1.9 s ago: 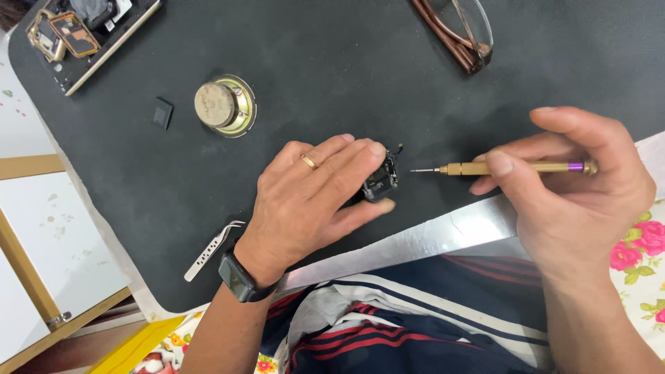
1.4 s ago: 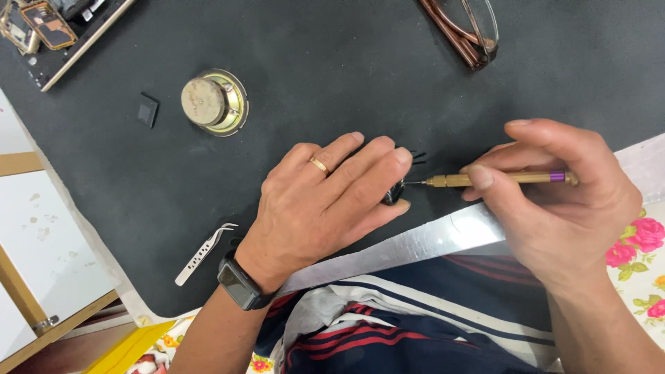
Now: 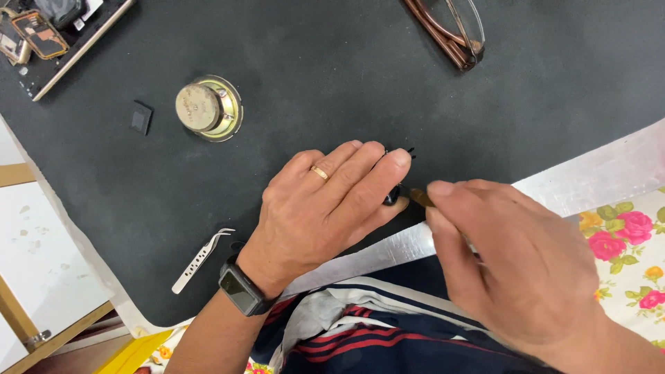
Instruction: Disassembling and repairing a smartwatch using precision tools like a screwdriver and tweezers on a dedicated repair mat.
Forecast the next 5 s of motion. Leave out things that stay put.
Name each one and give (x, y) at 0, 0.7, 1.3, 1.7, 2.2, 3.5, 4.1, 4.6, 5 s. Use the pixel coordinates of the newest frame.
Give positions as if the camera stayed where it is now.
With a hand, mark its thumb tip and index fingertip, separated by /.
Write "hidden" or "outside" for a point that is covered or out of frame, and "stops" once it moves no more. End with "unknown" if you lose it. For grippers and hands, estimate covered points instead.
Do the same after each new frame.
opened smartwatch body: (393, 191) (379, 203) (367, 214) (375, 219) (377, 214) (385, 190) (370, 200) (374, 204) (383, 193)
left hand: (396, 192)/(397, 153) (398, 203)/(390, 157) (396, 205)/(388, 155) (403, 204)/(393, 155) (404, 211)/(396, 158) (380, 197)/(383, 146) (392, 204)/(378, 145) (392, 210)/(384, 150) (382, 210)/(386, 159)
right hand: (442, 207)/(446, 190) (398, 211)/(360, 199) (401, 244)/(370, 235) (429, 251)/(374, 225) (414, 254)/(386, 231) (422, 262)/(366, 234) (405, 241)/(372, 220) (431, 253)/(392, 216) (549, 341)/(538, 307)

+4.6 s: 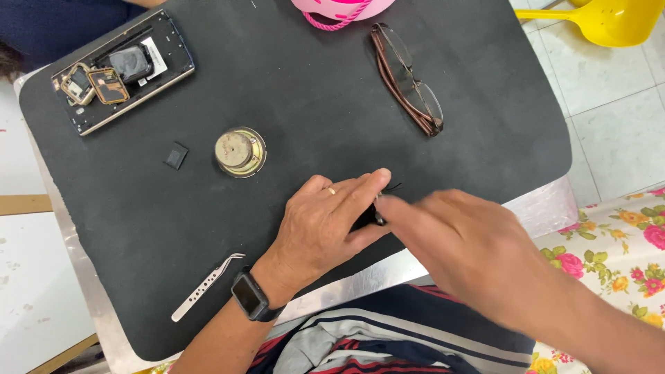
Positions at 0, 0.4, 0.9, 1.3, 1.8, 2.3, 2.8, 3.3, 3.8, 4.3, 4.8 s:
opened smartwatch body: (373, 211) (379, 207) (381, 208) (380, 205) (383, 206) (388, 208) (393, 207) (393, 207) (396, 209) stops
gold precision screwdriver: hidden hidden (500, 242) (489, 230) (452, 243) (509, 213) (481, 238) (472, 231) (467, 230) (456, 233) (449, 229)
left hand: (384, 221)/(383, 170) (376, 223)/(382, 180) (375, 229)/(377, 183) (381, 225)/(372, 179) (383, 226)/(377, 184) (382, 231)/(380, 191) (382, 220)/(387, 184) stops
right hand: (413, 243)/(389, 207) (501, 323)/(490, 293) (499, 237)/(531, 208) (493, 223)/(524, 191) (444, 242)/(483, 208) (528, 212)/(530, 201) (477, 229)/(516, 202) (466, 224)/(503, 200) (458, 226)/(490, 199) (442, 234)/(461, 207) (440, 234)/(440, 203)

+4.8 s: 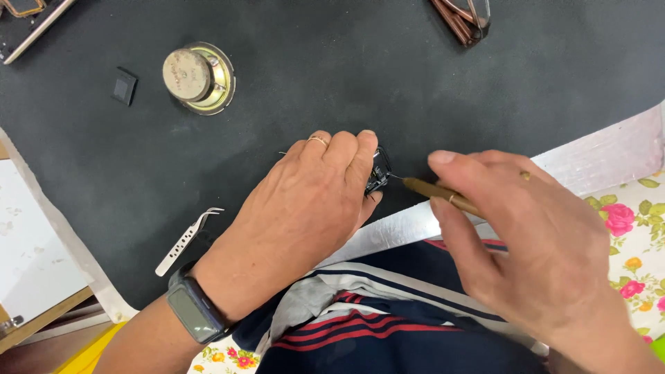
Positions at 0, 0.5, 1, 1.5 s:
gold precision screwdriver: (455, 199) (442, 195) (450, 194) (463, 191)
right hand: (443, 203)/(443, 164) (434, 190)/(446, 169) (436, 189)/(445, 166) (436, 180)/(457, 159)

